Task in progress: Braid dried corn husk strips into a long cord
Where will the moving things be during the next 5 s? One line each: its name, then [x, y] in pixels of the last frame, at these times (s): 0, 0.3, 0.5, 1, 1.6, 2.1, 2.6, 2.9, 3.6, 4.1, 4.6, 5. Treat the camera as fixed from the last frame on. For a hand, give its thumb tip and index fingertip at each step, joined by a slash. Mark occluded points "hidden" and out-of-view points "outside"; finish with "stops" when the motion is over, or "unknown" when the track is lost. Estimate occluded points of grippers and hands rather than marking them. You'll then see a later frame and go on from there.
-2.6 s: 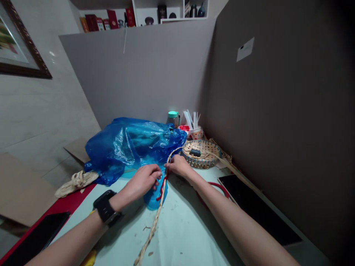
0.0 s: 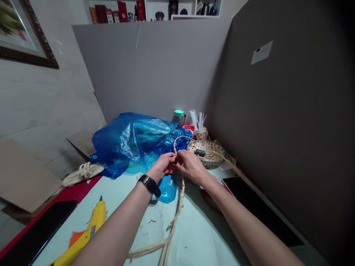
braided corn husk cord: [182, 176] [184, 174] [179, 170] [175, 166] [179, 158] [180, 156] [182, 154] [182, 154] [178, 152] [181, 153] [186, 158] [185, 153]
red string: [172, 166] [180, 156] [179, 157] [183, 155] [187, 148] [185, 154] [187, 163] [183, 158] [180, 155] [183, 162] [178, 161] [178, 161]
left hand: [179, 156]/[181, 157] [185, 161]/[185, 158] [186, 161]/[184, 157] [183, 159]/[181, 159] [183, 158]/[181, 159] [184, 155]/[183, 154] [181, 158]/[182, 155] [183, 157]/[182, 156] [177, 148]/[179, 148] [182, 143]/[183, 144] [186, 175]/[190, 177] [183, 175]/[186, 177]
right hand: [179, 161]/[178, 161] [182, 159]/[180, 159] [184, 158]/[181, 158] [186, 152]/[186, 151] [184, 151]/[182, 150] [183, 149]/[185, 156] [182, 159]/[182, 158] [180, 158]/[180, 157] [179, 160]/[184, 165] [177, 159]/[181, 166] [183, 151]/[184, 156] [187, 149]/[186, 157]

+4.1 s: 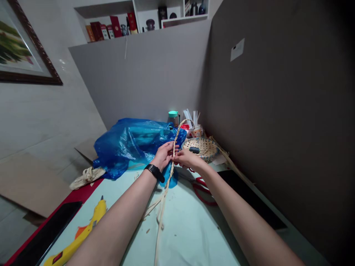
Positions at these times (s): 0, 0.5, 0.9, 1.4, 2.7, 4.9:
braided corn husk cord: [174, 151] [178, 155] [177, 151] [176, 145] [171, 163] hidden
red string: [176, 160] [171, 159] [171, 159] hidden [169, 160] [169, 156]
left hand: [174, 142]/[176, 143] [178, 172]/[181, 173] [176, 172]/[178, 173] [176, 165]/[176, 162] [170, 163]/[170, 165] unknown
right hand: [171, 158]/[174, 164] [177, 149]/[178, 154] [179, 147]/[180, 155] [177, 165]/[177, 168] [172, 165]/[173, 165] [169, 156]/[169, 158]

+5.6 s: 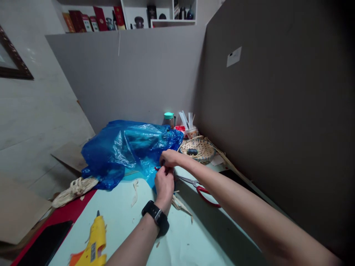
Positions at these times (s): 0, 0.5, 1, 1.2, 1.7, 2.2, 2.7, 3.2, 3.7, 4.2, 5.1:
braided corn husk cord: [180, 147] [179, 149] [181, 148] [183, 144] [176, 150] [177, 151] [179, 152] [180, 152] [177, 151] [179, 155] [175, 158]
red string: [160, 168] [168, 169] [168, 166] [170, 163] [169, 165] [171, 165] [172, 166] [174, 168] stops
right hand: [161, 168]/[160, 164] [170, 173]/[169, 171] [174, 169]/[172, 170] [176, 159]/[172, 156] [174, 167]/[170, 168] [179, 170]/[176, 173] [183, 172]/[179, 175] [184, 165]/[182, 169] [177, 159]/[177, 154] [187, 166]/[183, 166] [177, 180]/[179, 187]

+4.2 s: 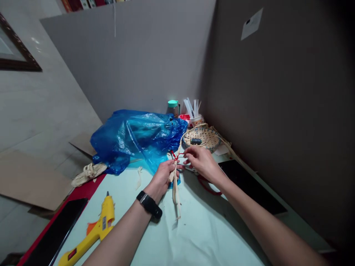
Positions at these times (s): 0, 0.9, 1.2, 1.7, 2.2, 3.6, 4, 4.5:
left hand: [178, 166]/[180, 163] [175, 168]/[175, 165] [177, 162]/[176, 167] [177, 166]/[176, 167] [174, 168]/[176, 171] [178, 167]/[174, 172] [177, 167]/[176, 172] [177, 170]/[178, 169]
right hand: [188, 156]/[184, 156] [178, 169]/[180, 175] [177, 170]/[181, 176] [180, 167]/[179, 172] [178, 167]/[177, 173] [181, 171]/[181, 180] [179, 176]/[178, 180] [175, 165]/[178, 176]

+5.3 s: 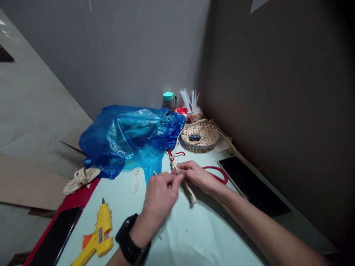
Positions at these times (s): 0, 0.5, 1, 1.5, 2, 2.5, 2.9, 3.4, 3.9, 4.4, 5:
loose corn husk strip: hidden hidden hidden hidden [235, 149] [227, 139] [222, 133] [219, 165] [188, 162] [180, 170] [182, 173]
left hand: [178, 177]/[179, 189] [180, 170]/[179, 173] [177, 170]/[177, 173] [178, 172]/[175, 176] [179, 169]/[176, 172] [179, 170]/[177, 173] [179, 169]/[177, 171] [178, 169]/[176, 175] [178, 169]/[177, 171] stops
right hand: [175, 173]/[177, 180] [176, 172]/[180, 183] [179, 172]/[184, 183] [186, 174]/[186, 182] [192, 167]/[193, 175] [203, 148]/[203, 149] [219, 139]/[222, 134] [206, 132]/[203, 140] [188, 162]/[187, 167] [187, 172]/[185, 175] [190, 175]/[190, 179]

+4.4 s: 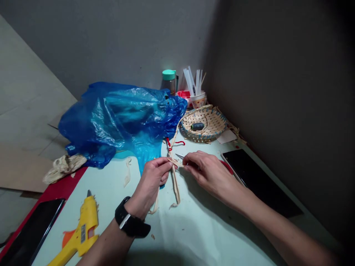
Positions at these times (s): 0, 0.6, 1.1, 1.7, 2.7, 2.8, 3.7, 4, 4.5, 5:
loose corn husk strip: [179, 164] [182, 167] [181, 168] [180, 170] [177, 169] [175, 170] [189, 232] [176, 230] [184, 250] [151, 221]
left hand: [177, 163]/[177, 164] [177, 163]/[176, 162] [179, 161]/[176, 161] [176, 161]/[176, 163] [178, 164]/[179, 165] [179, 164]/[179, 164] [173, 169]/[169, 160] [172, 169]/[174, 163] [182, 186]/[191, 191] [179, 164]/[178, 172]
right hand: [186, 166]/[184, 169] [189, 169]/[190, 173] [188, 170]/[187, 175] [185, 173]/[190, 178] [185, 183]/[179, 182] [181, 184]/[174, 177] [172, 163]/[172, 175] [174, 166]/[178, 178] [173, 166]/[173, 177] [174, 167]/[173, 178]

